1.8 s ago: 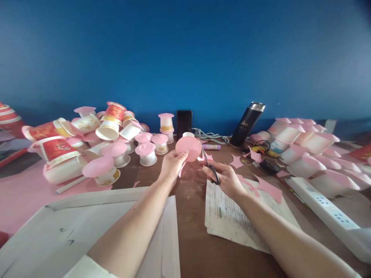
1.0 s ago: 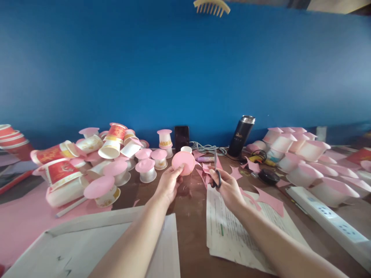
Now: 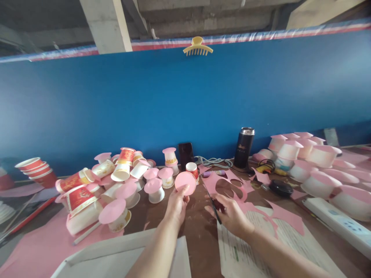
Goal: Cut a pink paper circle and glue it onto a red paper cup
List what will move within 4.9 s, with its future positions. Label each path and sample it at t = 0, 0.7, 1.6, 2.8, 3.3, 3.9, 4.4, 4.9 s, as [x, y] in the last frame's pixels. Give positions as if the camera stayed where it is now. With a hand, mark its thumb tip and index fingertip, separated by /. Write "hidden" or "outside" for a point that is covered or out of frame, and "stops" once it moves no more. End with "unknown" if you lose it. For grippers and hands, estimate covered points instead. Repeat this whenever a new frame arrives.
right hand: [208, 208]/[206, 198] [207, 212]/[204, 202] [206, 213]/[204, 205] [205, 208]/[204, 205] unknown

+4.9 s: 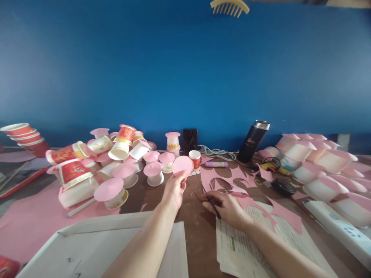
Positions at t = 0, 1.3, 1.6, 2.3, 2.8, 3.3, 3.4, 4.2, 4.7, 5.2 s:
pink paper circle: [183, 167] [185, 168] [187, 167] [185, 169] [189, 170] [191, 171] [191, 172] [196, 175] stops
black-handled scissors: [209, 200] [211, 200] [210, 200] [212, 195] [215, 193] stops
left hand: [187, 171]/[183, 172] [189, 170]/[185, 168] [188, 170]/[185, 170] [186, 170]/[183, 167] [189, 170]/[188, 167] [191, 171]/[191, 169] [191, 172]/[191, 169] [197, 176]/[196, 172] stops
right hand: [205, 204]/[203, 198] [205, 203]/[204, 198] [205, 203]/[204, 199] [206, 198]/[204, 194] [209, 194]/[205, 192] [209, 195]/[205, 193] [209, 194]/[205, 192] stops

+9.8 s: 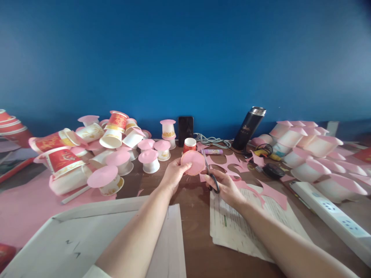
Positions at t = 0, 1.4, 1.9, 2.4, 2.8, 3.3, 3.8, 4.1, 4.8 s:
pink paper circle: [192, 163] [192, 162] [190, 161] [192, 162] [192, 162] [185, 155] [185, 153] [186, 154] [189, 155]
left hand: [193, 163]/[192, 161] [192, 162]/[191, 160] [192, 161]/[190, 159] [193, 163]/[192, 159] [193, 163]/[191, 160] [184, 157]/[179, 160] [183, 157]/[179, 158] [185, 157]/[181, 159] [189, 160]/[185, 162]

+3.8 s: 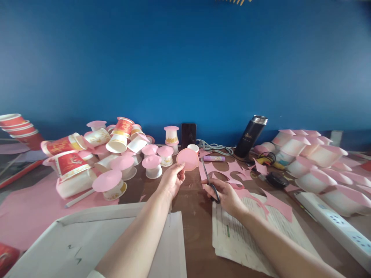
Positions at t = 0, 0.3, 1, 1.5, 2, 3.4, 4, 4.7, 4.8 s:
left hand: [186, 163]/[182, 164] [188, 164]/[184, 165] [192, 167]/[188, 168] [192, 167]/[188, 170] [193, 168]/[189, 170] [194, 169]/[189, 172] [194, 168]/[189, 171] [191, 167]/[187, 169] [191, 167]/[187, 167]

